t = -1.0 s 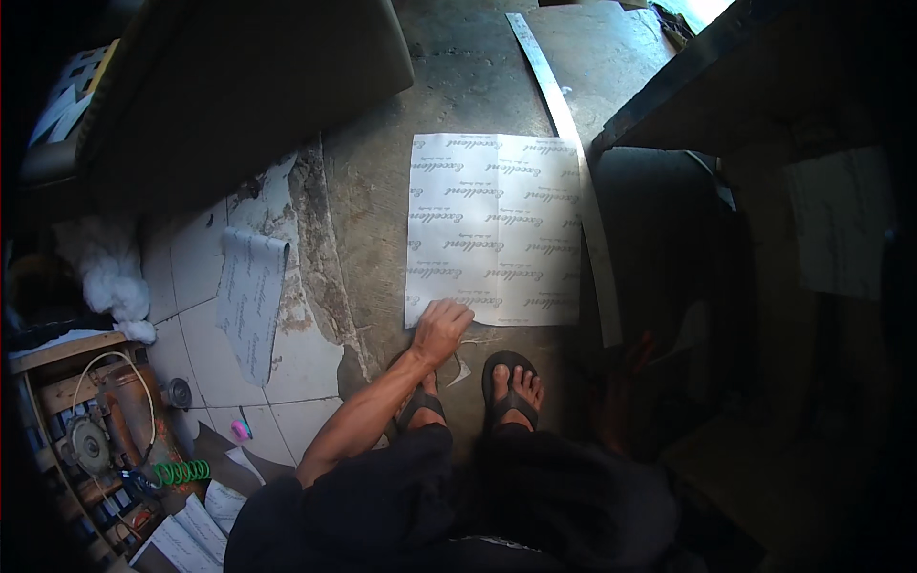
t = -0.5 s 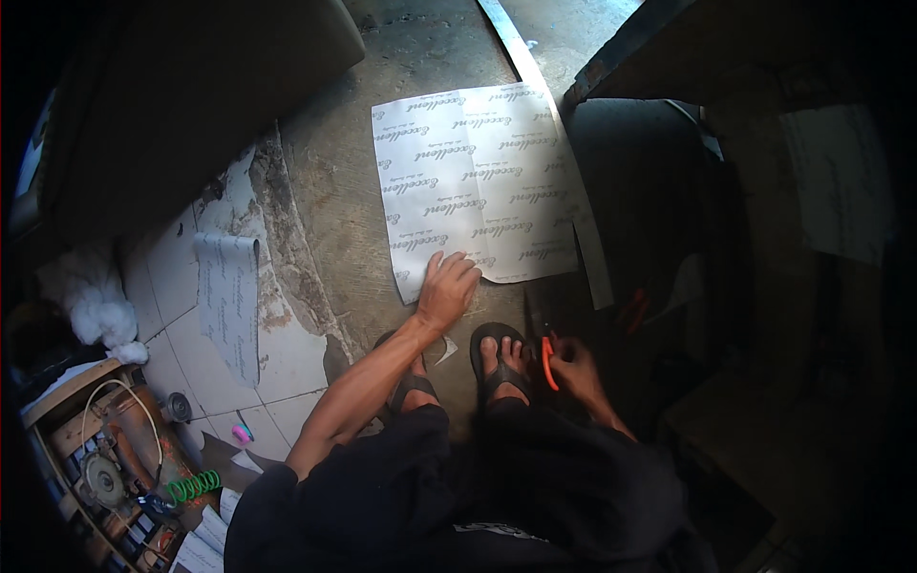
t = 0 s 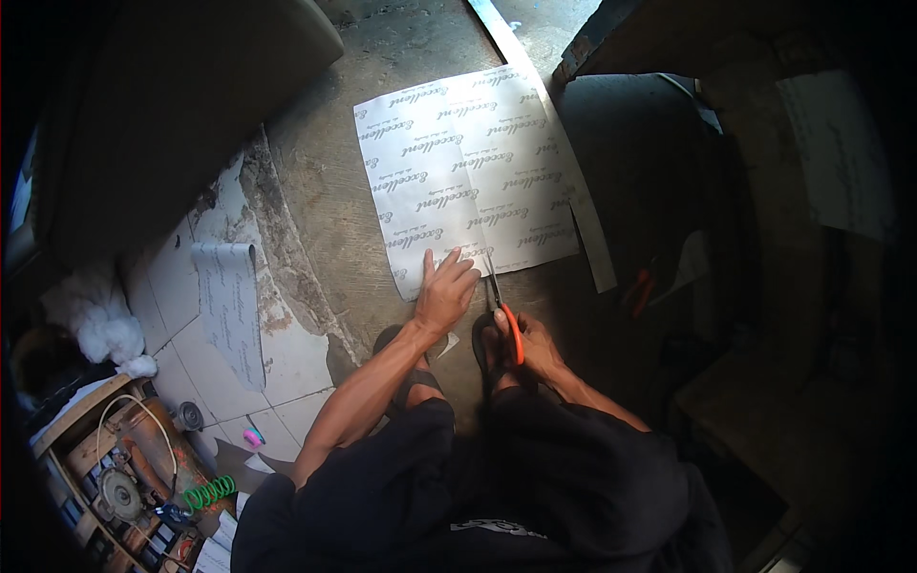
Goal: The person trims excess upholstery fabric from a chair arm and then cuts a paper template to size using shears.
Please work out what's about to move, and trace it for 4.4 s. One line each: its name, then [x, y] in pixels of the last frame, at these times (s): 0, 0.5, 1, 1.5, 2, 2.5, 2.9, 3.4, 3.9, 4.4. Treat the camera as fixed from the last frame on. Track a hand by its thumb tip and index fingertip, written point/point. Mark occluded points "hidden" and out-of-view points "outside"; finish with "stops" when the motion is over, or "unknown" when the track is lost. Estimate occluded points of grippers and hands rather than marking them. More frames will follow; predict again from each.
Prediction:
orange-handled shears: [506, 317] [506, 316] [503, 305] [492, 289] [493, 276] [485, 252] [481, 239] [475, 215] [471, 200] [463, 181]
left hand: [473, 282]/[475, 274] [472, 282]/[475, 273] [470, 284]/[474, 275] [468, 286]/[472, 277] [471, 287]/[475, 278] [470, 288]/[474, 278] [471, 288]/[475, 278] [472, 289]/[476, 280] [473, 288]/[477, 279] [492, 302]/[493, 272]
right hand: [496, 313]/[505, 334] [497, 312]/[507, 333] [494, 304]/[504, 324] [487, 289]/[499, 310] [489, 273]/[496, 291] [484, 250]/[491, 269] [480, 236]/[490, 259] [475, 213]/[484, 237] [466, 195]/[479, 222] [460, 179]/[473, 206]

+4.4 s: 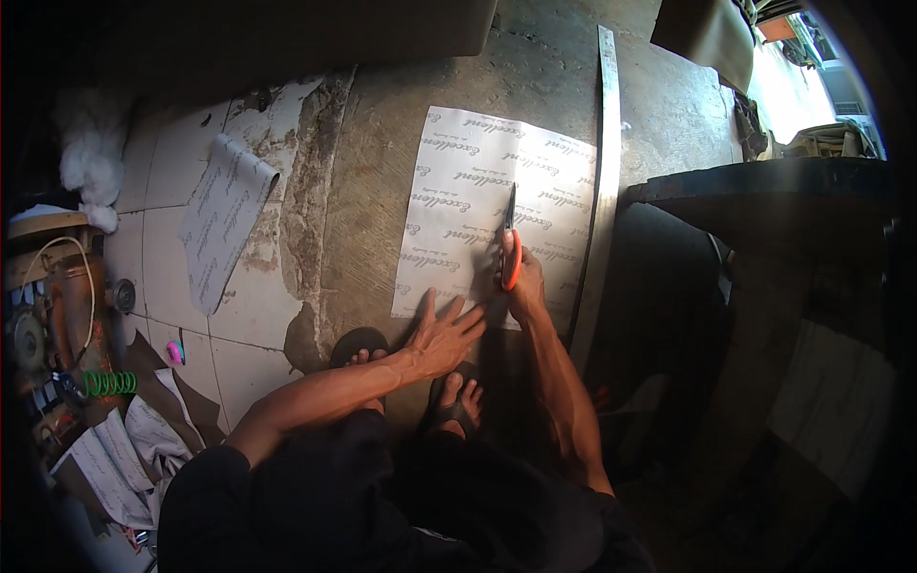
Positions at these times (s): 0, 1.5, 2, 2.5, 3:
orange-handled shears: [512, 241] [518, 178] [521, 163] [615, 268] [636, 319]
white printed sheet: [496, 216] [493, 217] [456, 212] [500, 240] [478, 227]
white printed sheet half: hidden hidden [559, 205] [559, 205] [537, 282]
left hand: [466, 349]/[481, 324] [464, 354]/[483, 322] [463, 353]/[484, 323] [454, 357]/[474, 330] [441, 326]/[453, 317]
right hand: [506, 234]/[499, 261] [509, 169]/[506, 200] [510, 153]/[510, 184] [623, 248]/[606, 258] [503, 317]/[530, 285]

